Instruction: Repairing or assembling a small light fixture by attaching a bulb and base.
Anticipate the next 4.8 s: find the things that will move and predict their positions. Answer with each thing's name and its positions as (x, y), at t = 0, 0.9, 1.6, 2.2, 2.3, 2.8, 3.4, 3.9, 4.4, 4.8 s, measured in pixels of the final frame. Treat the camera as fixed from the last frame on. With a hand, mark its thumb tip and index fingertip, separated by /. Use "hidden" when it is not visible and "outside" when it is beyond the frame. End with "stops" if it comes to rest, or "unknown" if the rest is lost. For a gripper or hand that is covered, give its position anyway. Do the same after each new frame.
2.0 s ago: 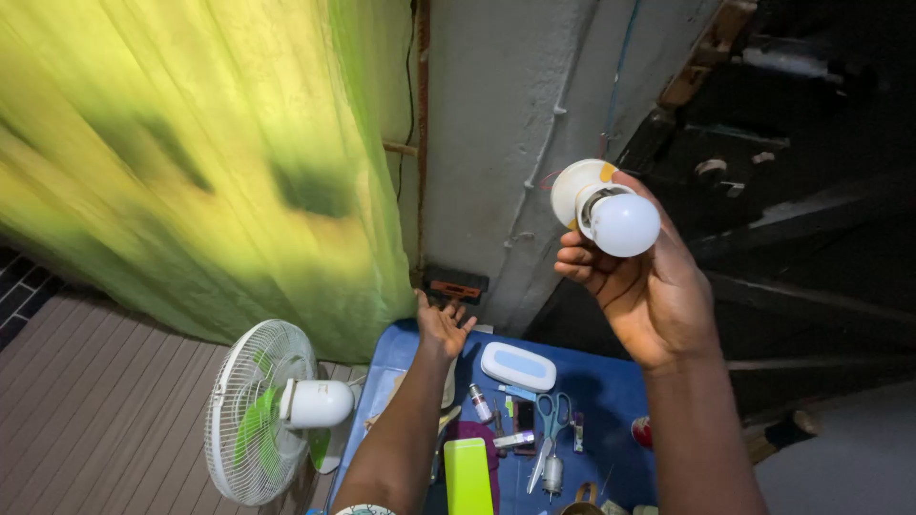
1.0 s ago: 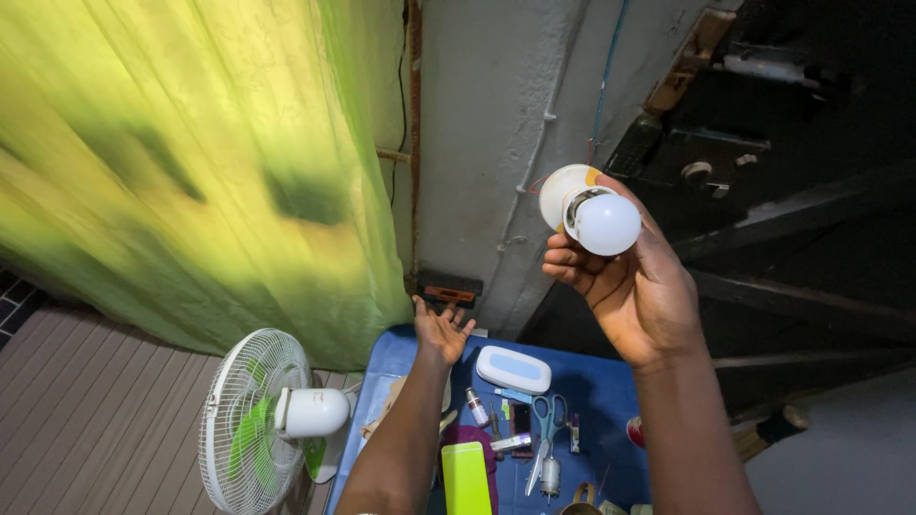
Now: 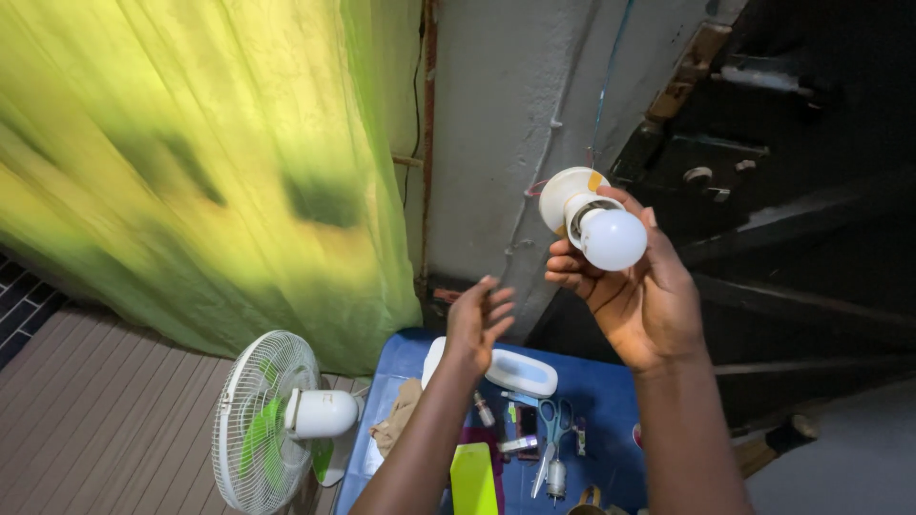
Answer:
white LED light bulb: (613, 237) (621, 298) (616, 321) (608, 325) (595, 300) (595, 302) (615, 325) (619, 332) (613, 334) (632, 352)
white lamp holder with wires: (578, 206) (586, 224) (569, 225) (559, 225) (560, 223) (549, 223) (529, 218) (514, 206) stops
left hand: (486, 280)/(497, 279) (585, 234)/(615, 236) (573, 227)/(593, 221) (549, 221)/(589, 227) (554, 223)/(595, 235) (541, 224)/(589, 239) (500, 207)/(550, 209) (488, 202)/(542, 184) stops
right hand: (653, 212)/(598, 191) (650, 286)/(668, 261) (582, 304)/(630, 291) (567, 337)/(638, 286) (618, 295)/(604, 275) (624, 299)/(617, 276) (587, 348)/(643, 288) (637, 350)/(632, 294) (625, 349)/(621, 299) (618, 350)/(630, 304)

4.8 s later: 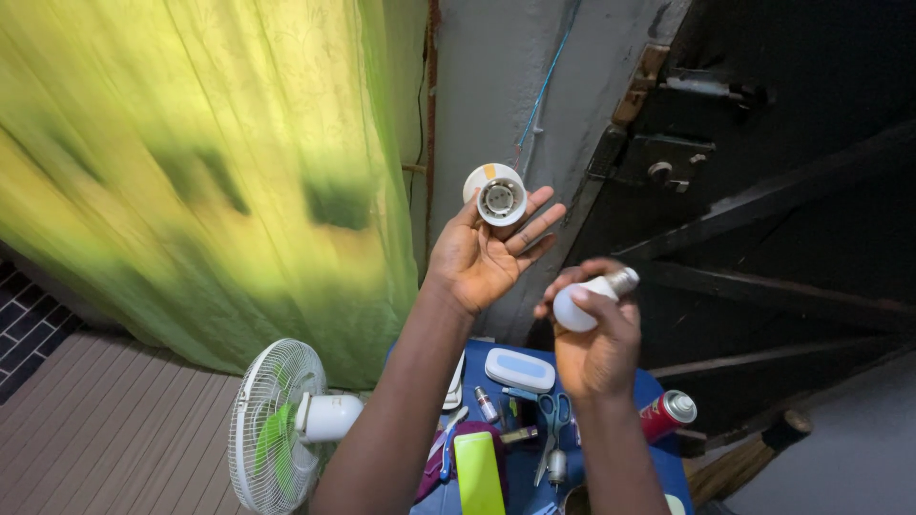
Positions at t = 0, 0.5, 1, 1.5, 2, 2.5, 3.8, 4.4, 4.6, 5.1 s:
white LED light bulb: (590, 299) (543, 271) (528, 284) (526, 279) (568, 263) (556, 237) (525, 271) (528, 271) (516, 278) (559, 239)
white lamp holder with wires: (498, 196) (501, 199) (501, 202) (498, 198) (502, 201) (515, 202) (517, 208) (514, 205) stops
left hand: (478, 191)/(518, 179) (477, 191)/(532, 193) (476, 195)/(530, 198) (472, 189)/(524, 186) (475, 193)/(531, 194) (491, 193)/(532, 196) (495, 194)/(538, 200) (487, 192)/(527, 196) stops
right hand: (577, 296)/(588, 265) (540, 288)/(506, 204) (502, 294)/(503, 213) (503, 293)/(503, 208) (535, 244)/(541, 210) (502, 232)/(536, 202) (508, 286)/(519, 226) (511, 284)/(527, 222) (500, 294)/(521, 224) (501, 238)/(561, 188)

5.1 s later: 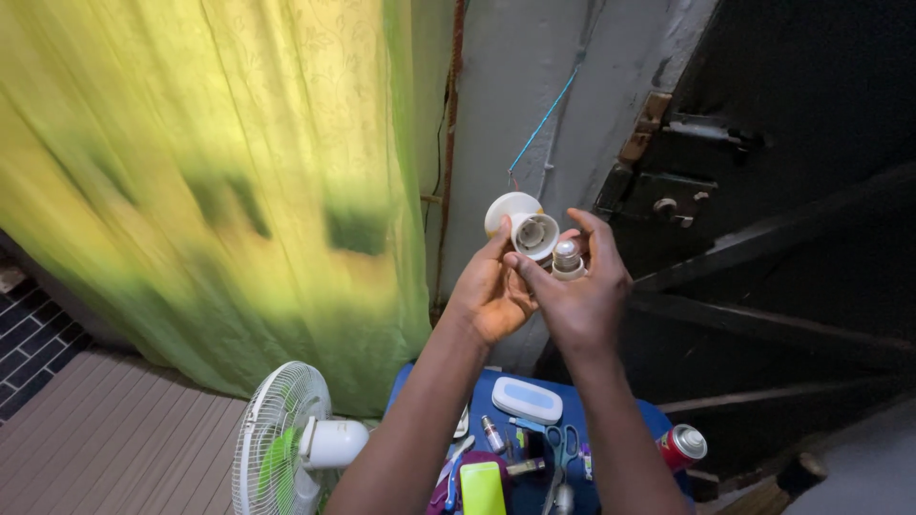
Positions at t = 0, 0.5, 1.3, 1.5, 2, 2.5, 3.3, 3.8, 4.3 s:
white LED light bulb: (568, 263) (567, 258) (565, 283) (550, 293) (546, 295) (545, 295) (538, 298) (593, 303) (617, 312)
left hand: (498, 218)/(539, 222) (505, 218)/(550, 248) (518, 215)/(549, 228) (516, 215)/(549, 226) (514, 217)/(546, 226) (515, 214)/(546, 222) (513, 212)/(547, 221) (497, 212)/(538, 221) (485, 207)/(529, 212)
right hand: (514, 261)/(571, 216) (543, 261)/(559, 206) (561, 296)/(555, 238) (538, 302)/(548, 246) (531, 306)/(546, 251) (514, 309)/(547, 239) (520, 311)/(542, 245) (554, 285)/(560, 272) (606, 264)/(606, 291)

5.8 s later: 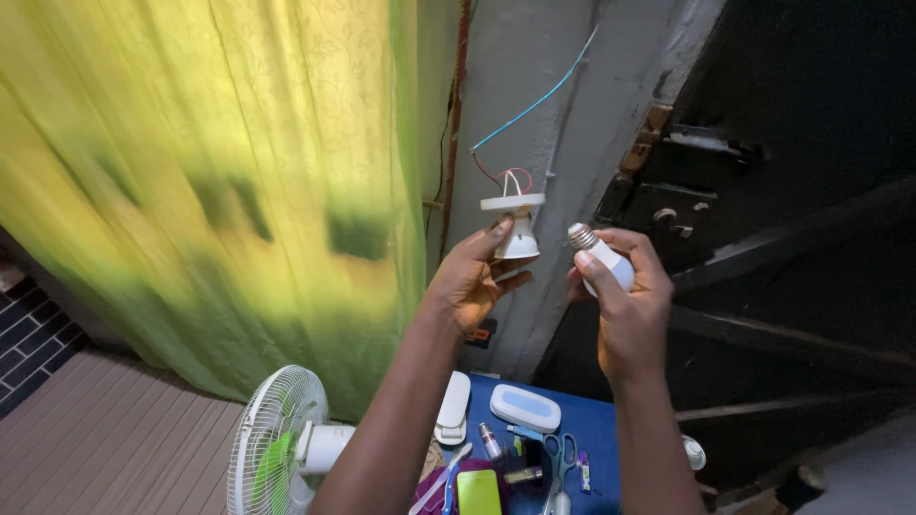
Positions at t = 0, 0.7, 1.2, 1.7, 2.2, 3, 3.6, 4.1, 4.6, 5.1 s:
white LED light bulb: (603, 259) (602, 240) (591, 246) (611, 241) (591, 250) (599, 254) (579, 284) (573, 296) (551, 308) (618, 255)
white lamp holder with wires: (514, 225) (519, 228) (522, 228) (522, 229) (525, 231) (522, 234) (532, 235) (563, 224) (542, 229) (521, 231)
left hand: (503, 221)/(518, 225) (507, 223)/(523, 230) (509, 224)/(526, 230) (510, 223)/(528, 232) (510, 224)/(529, 233) (508, 225)/(528, 233) (522, 228)/(534, 229) (531, 234)/(549, 239) (527, 229)/(550, 249) (508, 231)/(526, 232)
right hand: (584, 256)/(590, 240) (592, 243)/(635, 227) (578, 254)/(613, 219) (600, 249)/(652, 239) (578, 258)/(622, 233) (590, 259)/(626, 232) (557, 267)/(562, 251) (583, 260)/(571, 252) (559, 261)/(539, 265) (628, 254)/(643, 228)

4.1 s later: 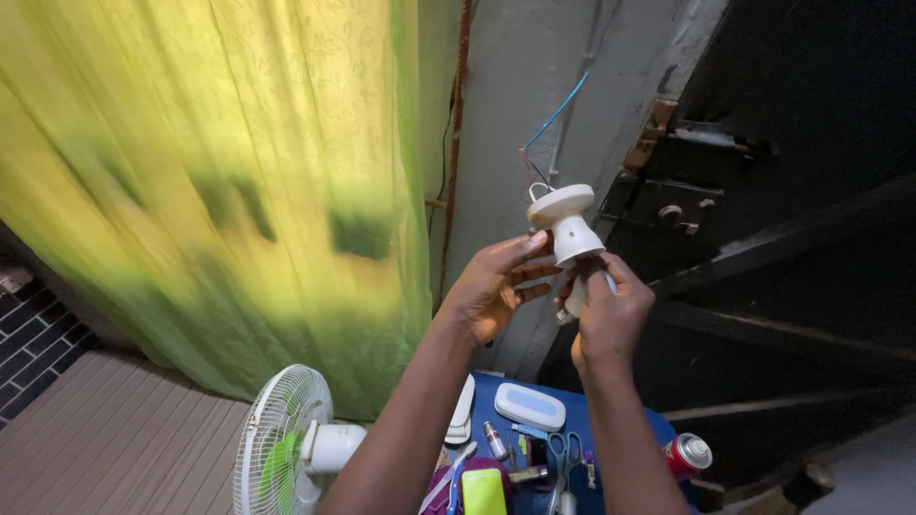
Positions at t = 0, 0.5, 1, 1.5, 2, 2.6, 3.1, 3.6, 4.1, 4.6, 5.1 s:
white LED light bulb: (578, 296) (556, 308) (625, 255) (590, 247) (610, 248) (605, 249) (612, 249) (645, 249) (617, 282) (590, 293) (595, 290)
white lamp holder with wires: (568, 223) (548, 228) (527, 231) (536, 233) (532, 234) (539, 235) (537, 237) (537, 238) (541, 245) (550, 250) (556, 255)
left hand: (537, 233)/(554, 238) (533, 229)/(556, 249) (513, 231)/(532, 232) (518, 236)/(538, 230) (511, 235)/(533, 229) (515, 234)/(537, 230) (514, 237)/(536, 228) (513, 235)/(538, 229) (525, 248)/(542, 228) (544, 269)/(547, 236) (550, 288)/(560, 234)
right hand: (589, 260)/(577, 252) (564, 260)/(544, 265) (634, 254)/(650, 227) (583, 255)/(612, 219) (593, 258)/(635, 220) (585, 259)/(624, 220) (603, 257)/(639, 220) (638, 260)/(690, 230) (619, 266)/(631, 255) (590, 245)/(585, 235) (594, 238)/(582, 231)

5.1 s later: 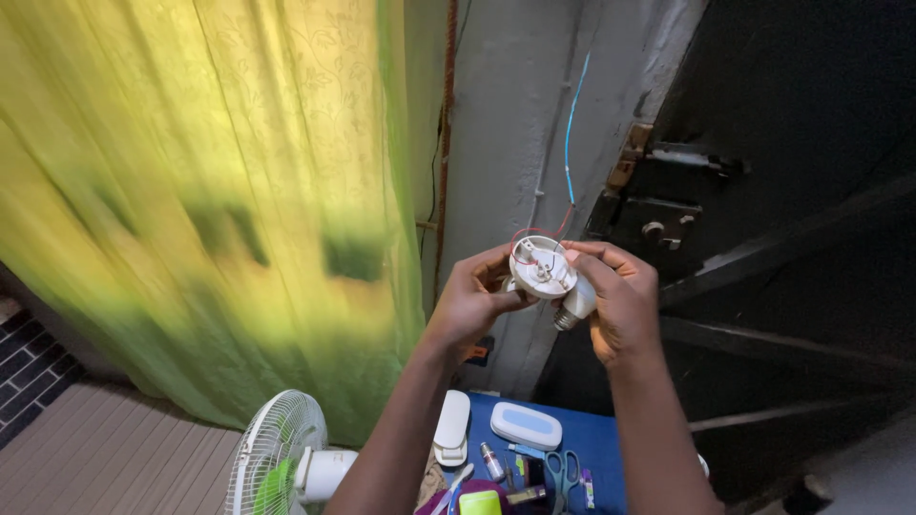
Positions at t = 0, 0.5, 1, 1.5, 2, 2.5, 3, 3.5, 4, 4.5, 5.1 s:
white LED light bulb: (577, 302) (592, 265) (597, 209) (603, 163) (618, 55) (616, 11) (624, 8) (630, 17) (627, 40) (635, 58) (626, 149)
white lamp holder with wires: (538, 269) (535, 232) (542, 203) (551, 150) (564, 38) (565, 1) (559, 14) (559, 20) (568, 12) stops
left hand: (534, 302)/(542, 249) (535, 258)/(519, 213) (533, 203)/(517, 176) (537, 145)/(542, 101) (551, 20)/outside outside outside (538, 8)/outside outside/(554, 2) (542, 13)/(548, 6) (479, 134)/(485, 117)
right hand: (573, 252)/(562, 246) (550, 251)/(558, 224) (564, 197)/(566, 173) (575, 145)/(576, 124) (594, 16)/outside outside outside outside (593, 26)/outside (597, 43)/(600, 11) (632, 135)/(620, 108)

